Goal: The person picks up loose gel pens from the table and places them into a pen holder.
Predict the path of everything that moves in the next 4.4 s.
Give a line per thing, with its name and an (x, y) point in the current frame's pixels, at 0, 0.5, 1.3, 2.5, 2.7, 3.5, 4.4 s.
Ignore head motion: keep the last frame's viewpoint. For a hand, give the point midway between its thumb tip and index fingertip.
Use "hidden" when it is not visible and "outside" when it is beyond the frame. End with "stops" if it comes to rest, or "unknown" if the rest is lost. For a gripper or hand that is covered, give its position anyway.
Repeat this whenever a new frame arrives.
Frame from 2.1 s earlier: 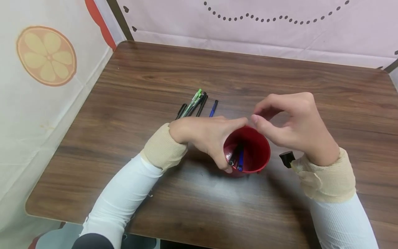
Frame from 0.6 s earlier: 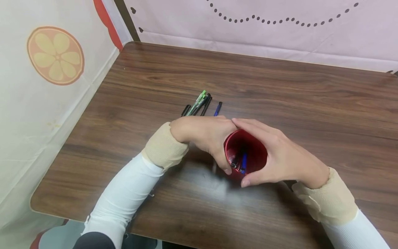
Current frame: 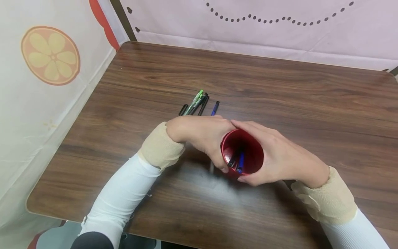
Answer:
blue gel pen: (215, 110) (215, 110) (215, 110) (220, 108) (221, 108) (222, 108) (223, 106)
left hand: (228, 158) (221, 150) (209, 120) (202, 120) (203, 120) (207, 111) (212, 108)

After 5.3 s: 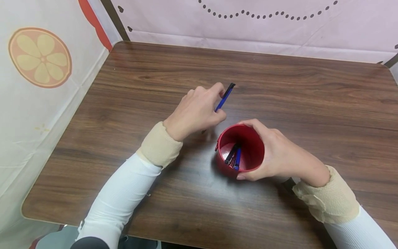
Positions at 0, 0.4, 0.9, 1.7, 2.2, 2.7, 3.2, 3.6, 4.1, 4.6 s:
blue gel pen: (220, 106) (222, 105) (225, 103) (227, 99) (229, 96) (233, 96) (237, 99) (240, 119) (247, 158) (247, 158)
left hand: (212, 106) (214, 104) (217, 103) (220, 99) (222, 97) (225, 95) (231, 100) (232, 120) (228, 128) (230, 118)

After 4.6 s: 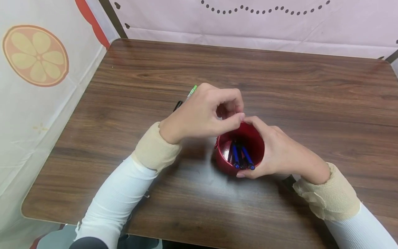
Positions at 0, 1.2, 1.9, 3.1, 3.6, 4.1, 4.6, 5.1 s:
left hand: (229, 116) (227, 111) (224, 109) (218, 105) (212, 102) (209, 102) (208, 102) (205, 103)

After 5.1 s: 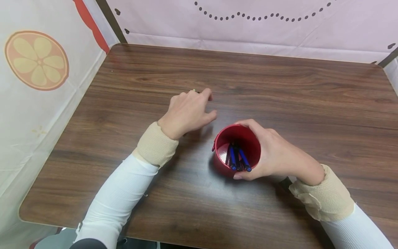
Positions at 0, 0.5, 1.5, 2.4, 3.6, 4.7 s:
left hand: (203, 106) (202, 108) (194, 112) (186, 109) (190, 107) (195, 104)

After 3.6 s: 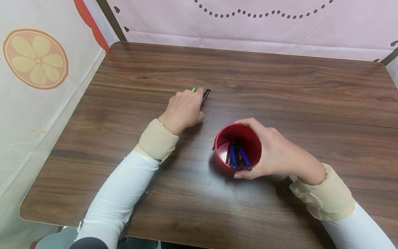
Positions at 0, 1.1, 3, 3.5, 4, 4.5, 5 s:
black gel pen: (204, 100) (205, 102) (209, 102) (210, 102) (211, 101) (212, 101) (214, 100)
left hand: (190, 106) (195, 103) (201, 100) (202, 100) (202, 99) (204, 98) (207, 98)

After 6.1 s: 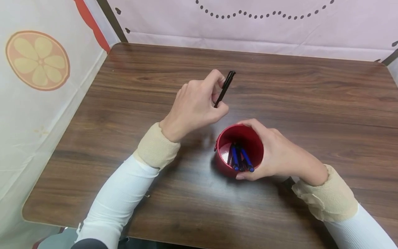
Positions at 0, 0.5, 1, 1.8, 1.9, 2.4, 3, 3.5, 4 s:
black gel pen: (220, 99) (221, 98) (225, 97) (234, 101) (235, 104) (231, 156) stops
left hand: (213, 97) (214, 95) (217, 94) (229, 101) (231, 104) (228, 125) (229, 114) (226, 108) (222, 105)

